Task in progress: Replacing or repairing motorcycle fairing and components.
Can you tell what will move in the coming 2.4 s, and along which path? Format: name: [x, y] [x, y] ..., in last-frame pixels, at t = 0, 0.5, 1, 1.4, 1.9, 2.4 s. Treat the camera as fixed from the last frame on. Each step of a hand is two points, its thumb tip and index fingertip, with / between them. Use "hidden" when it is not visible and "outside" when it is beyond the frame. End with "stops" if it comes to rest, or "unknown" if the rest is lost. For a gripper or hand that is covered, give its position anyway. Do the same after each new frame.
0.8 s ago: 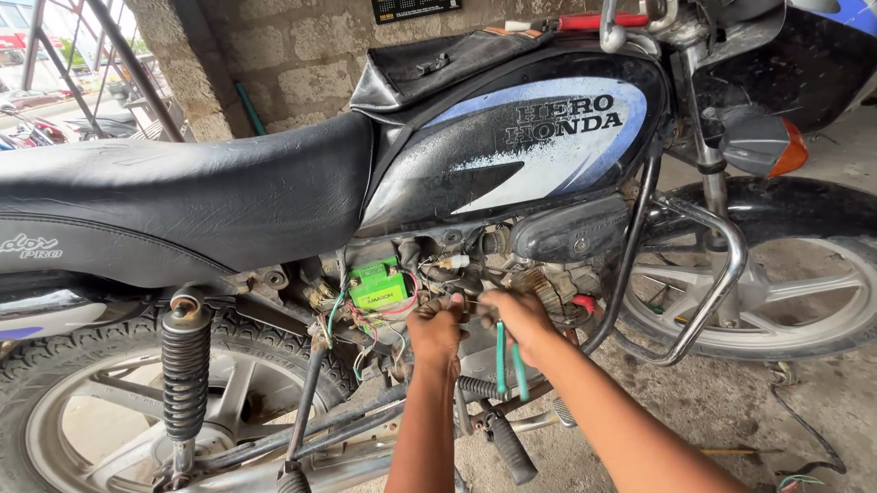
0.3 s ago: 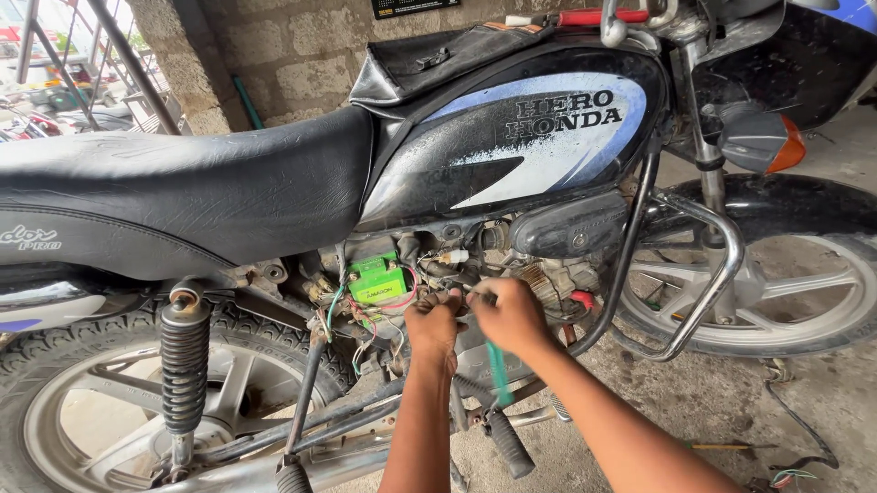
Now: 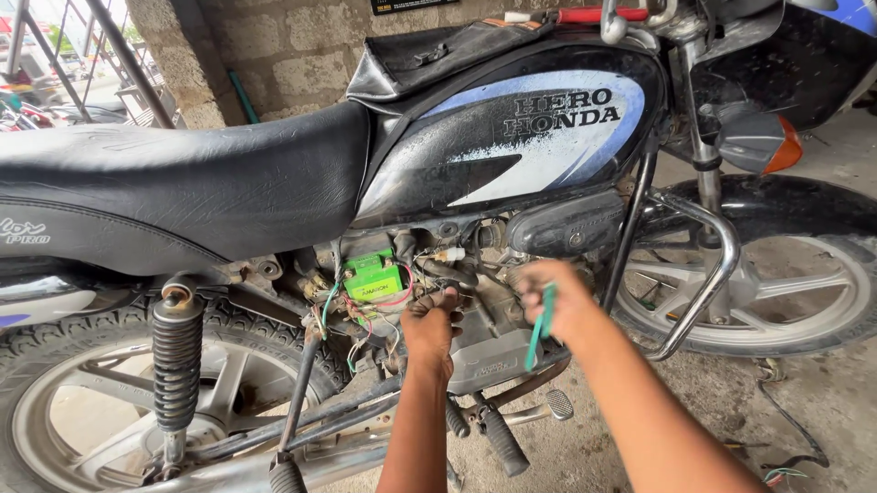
green-handled pliers: [543, 315] [514, 345] [494, 344] [487, 356] [494, 347] [492, 341]
right hand: [520, 270]/[525, 277] [466, 301]/[470, 289] [471, 285]/[468, 294] [470, 303]/[472, 303] [466, 295]/[471, 297] [465, 292]/[464, 282]

